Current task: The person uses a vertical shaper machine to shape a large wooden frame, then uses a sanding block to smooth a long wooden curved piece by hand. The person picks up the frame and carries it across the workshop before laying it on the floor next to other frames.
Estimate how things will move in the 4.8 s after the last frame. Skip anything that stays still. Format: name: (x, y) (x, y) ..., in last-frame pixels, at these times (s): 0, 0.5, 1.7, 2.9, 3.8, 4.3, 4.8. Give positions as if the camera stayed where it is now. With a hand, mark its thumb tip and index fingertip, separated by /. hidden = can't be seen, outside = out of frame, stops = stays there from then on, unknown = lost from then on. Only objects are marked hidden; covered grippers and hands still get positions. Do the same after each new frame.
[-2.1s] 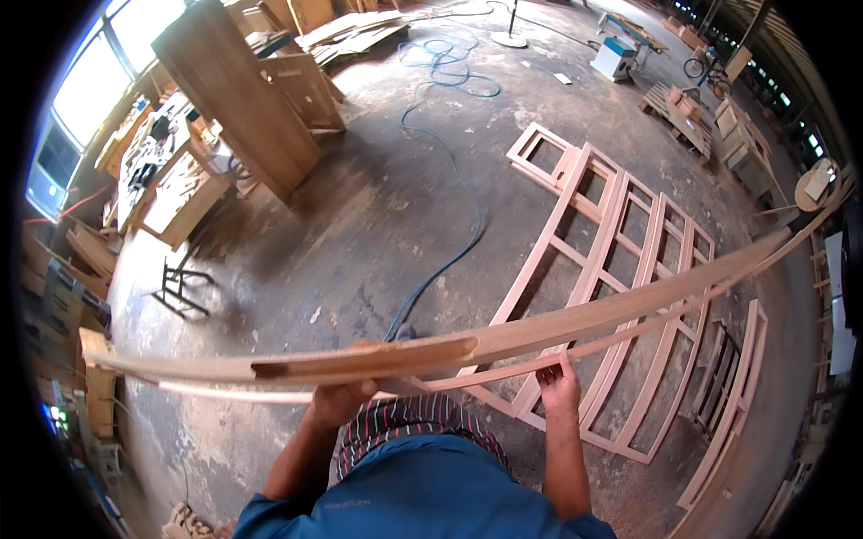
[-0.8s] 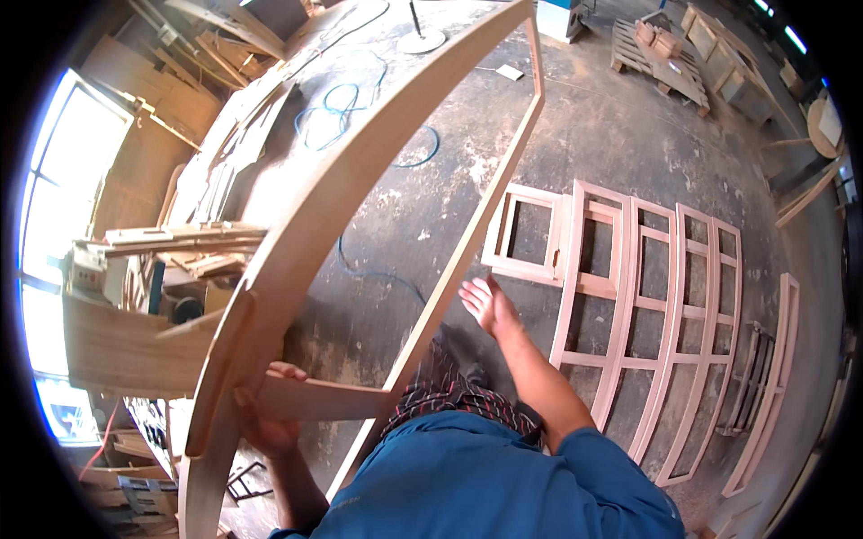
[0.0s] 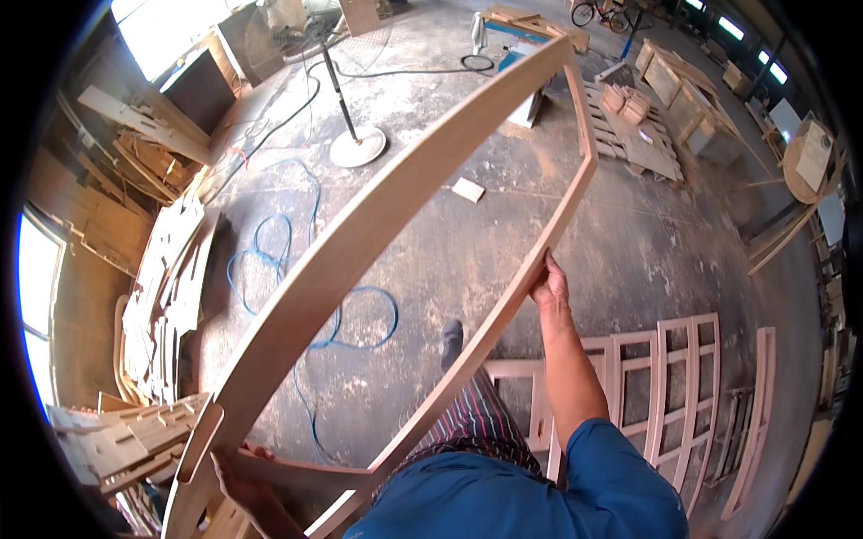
long wooden frame: (297, 473) (278, 194) outside outside outside outside outside
left hand: (207, 452)/(230, 435) (183, 229)/(207, 228) outside outside outside outside outside
right hand: (550, 248)/(540, 245) (537, 115)/(529, 115) (444, 16)/(439, 19) (388, 10)/(385, 16) (474, 17)/(471, 18) (499, 15)/(497, 15) (529, 22)/(527, 23)

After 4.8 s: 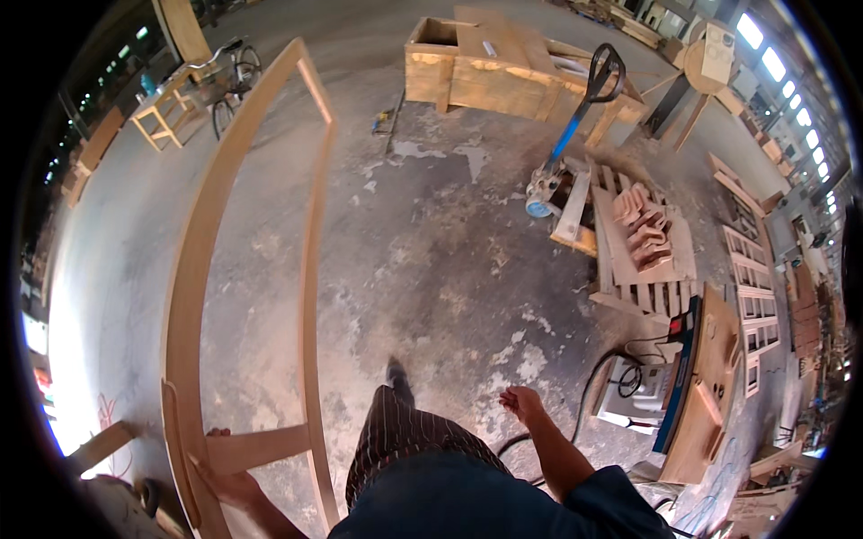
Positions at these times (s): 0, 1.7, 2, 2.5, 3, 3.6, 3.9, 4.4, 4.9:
long wooden frame: (259, 449) (479, 8) (493, 2) (492, 13) stops
white sanding block: (488, 49) (488, 49) (488, 49) (488, 49) (488, 49) (488, 49) (483, 55) (499, 25) outside
left hand: (192, 460)/(197, 433) (473, 1)/(469, 6) outside/(486, 5) (493, 7)/(495, 14) (490, 7)/(491, 15) (481, 6)/(482, 12) stops
right hand: (512, 388)/(507, 390) (551, 8)/(542, 11) (553, 11)/(548, 13) (552, 20)/(546, 22) (556, 23)/(549, 26) (488, 54)/(491, 54) (478, 62)/(485, 57) (513, 35)/(503, 30) (516, 9)/(508, 3)

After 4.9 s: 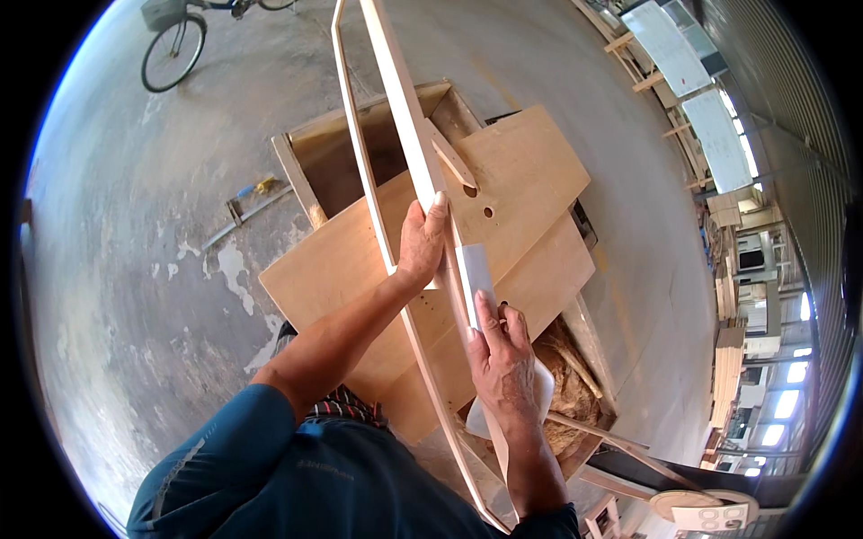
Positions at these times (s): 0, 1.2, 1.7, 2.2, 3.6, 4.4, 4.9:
white sanding block: (477, 290) (531, 315) (469, 278) (474, 299) (449, 234) (480, 341) (464, 327)
left hand: (439, 197)/(442, 210) (435, 201)/(444, 217) (435, 201)/(443, 216) (434, 202)/(444, 218) (415, 211)/(442, 229) (407, 213)/(434, 232) (408, 210)/(433, 228)
right hand: (479, 339)/(487, 299) (533, 343)/(543, 312) (478, 324)/(481, 290) (488, 340)/(487, 307) (454, 274)/(459, 235) (479, 354)/(506, 304) (465, 285)/(470, 283)

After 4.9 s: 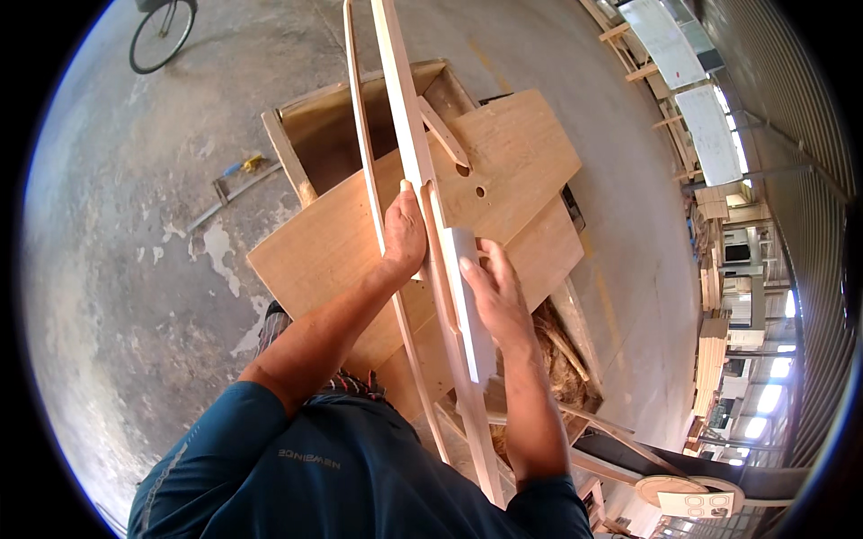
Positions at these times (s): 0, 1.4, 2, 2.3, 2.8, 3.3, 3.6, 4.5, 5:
long wooden frame: (429, 256) (421, 259) (425, 265) (426, 262) (426, 263) (422, 265) (418, 260) (403, 256) (393, 258)
white sanding block: (467, 303) (464, 348) (467, 355) (519, 282) (467, 347) (462, 349) (470, 267) (496, 251) (420, 302)
left hand: (405, 184)/(430, 203) (397, 193)/(420, 218) (402, 198)/(425, 222) (405, 194)/(425, 218) (406, 192)/(423, 218) (396, 196)/(416, 220) (398, 190)/(423, 203) (380, 192)/(397, 211) (374, 191)/(396, 209)
right hand: (465, 261)/(468, 260) (456, 310)/(457, 313) (456, 310)/(462, 314) (524, 230)/(514, 238) (458, 307)/(460, 307) (447, 312)/(457, 314) (468, 221)/(467, 227) (516, 204)/(501, 204) (446, 286)/(452, 283)

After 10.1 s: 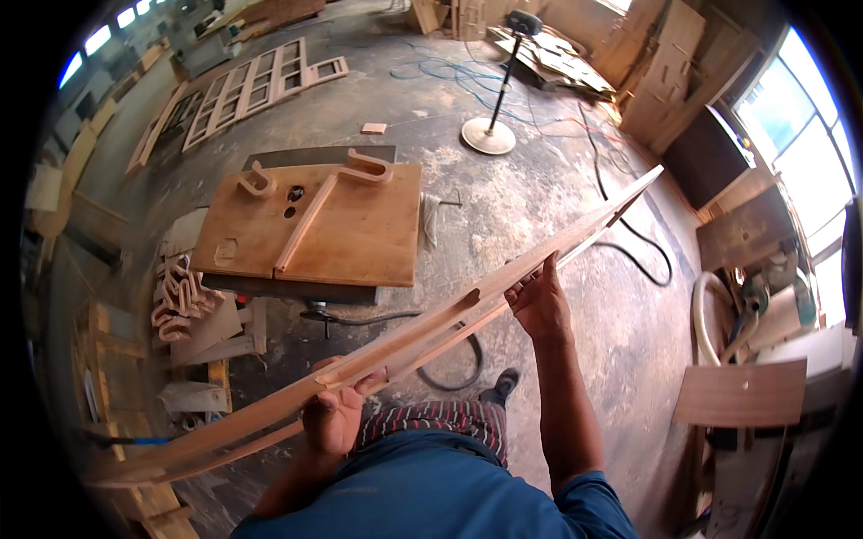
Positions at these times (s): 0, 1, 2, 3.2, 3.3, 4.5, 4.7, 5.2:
long wooden frame: (378, 371) (496, 139) (422, 35) outside outside outside outside outside
left hand: (322, 399)/(338, 358) (503, 143)/(469, 129) (424, 20)/(400, 31) outside outside outside outside outside
right hand: (557, 254)/(526, 259) (474, 97)/(467, 105) (391, 27)/(392, 31) outside/(345, 1) outside/(344, 1) outside outside outside

